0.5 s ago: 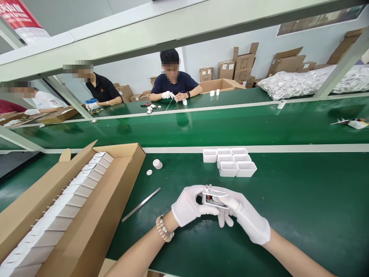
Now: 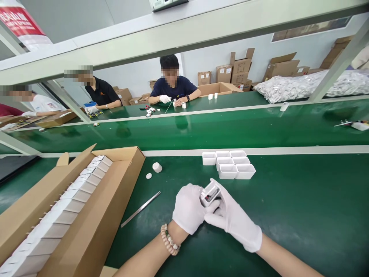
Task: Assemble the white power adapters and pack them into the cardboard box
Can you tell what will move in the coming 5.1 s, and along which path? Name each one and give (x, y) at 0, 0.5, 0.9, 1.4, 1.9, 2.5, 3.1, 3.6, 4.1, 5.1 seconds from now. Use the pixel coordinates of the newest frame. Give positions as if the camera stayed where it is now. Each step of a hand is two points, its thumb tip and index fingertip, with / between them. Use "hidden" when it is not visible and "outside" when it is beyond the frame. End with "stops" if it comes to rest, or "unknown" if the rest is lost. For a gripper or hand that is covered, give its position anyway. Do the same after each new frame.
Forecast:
white power adapter: (210, 194) (218, 202) (217, 207) (216, 208) (214, 210) (215, 207) (223, 212) (214, 210) (214, 213) (212, 215)
left hand: (216, 202)/(203, 202) (212, 217)/(219, 197) (218, 210)/(215, 215) (220, 218)/(214, 219) (217, 215)/(220, 205) (218, 217)/(213, 224) (220, 230)/(220, 200) (219, 224)/(217, 198) (222, 231)/(219, 198) (224, 245)/(219, 203)
right hand: (205, 213)/(208, 181) (205, 217)/(212, 200) (203, 227)/(211, 208) (203, 230)/(209, 207) (203, 233)/(207, 206) (204, 229)/(209, 207) (214, 196)/(218, 211) (208, 233)/(211, 179) (213, 219)/(205, 193) (210, 234)/(213, 214)

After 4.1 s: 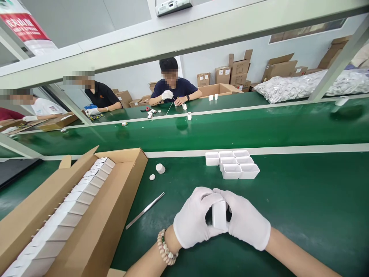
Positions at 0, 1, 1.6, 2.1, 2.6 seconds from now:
left hand: (228, 231)/(224, 198) (230, 245)/(224, 202) (217, 197)/(218, 204) (217, 200)/(218, 206) (217, 206)/(216, 199)
right hand: (218, 219)/(209, 194) (216, 234)/(217, 214) (208, 235)/(210, 220) (208, 232)/(207, 215) (209, 238)/(207, 214)

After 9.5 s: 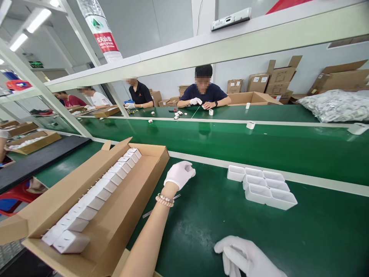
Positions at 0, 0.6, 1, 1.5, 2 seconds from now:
left hand: (194, 171)/(191, 167) (215, 214)/(216, 216) (222, 220)/(219, 223) (220, 205)/(218, 203) (234, 200)/(234, 196)

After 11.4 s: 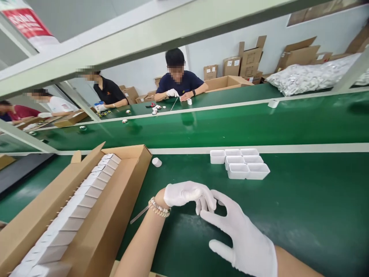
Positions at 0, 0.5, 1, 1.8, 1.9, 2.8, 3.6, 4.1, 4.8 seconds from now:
right hand: (219, 239)/(202, 214) (212, 249)/(197, 228) (212, 235)/(200, 215) (209, 234)/(196, 215) (209, 234)/(197, 215) (210, 231)/(196, 214) (212, 229)/(198, 214) stops

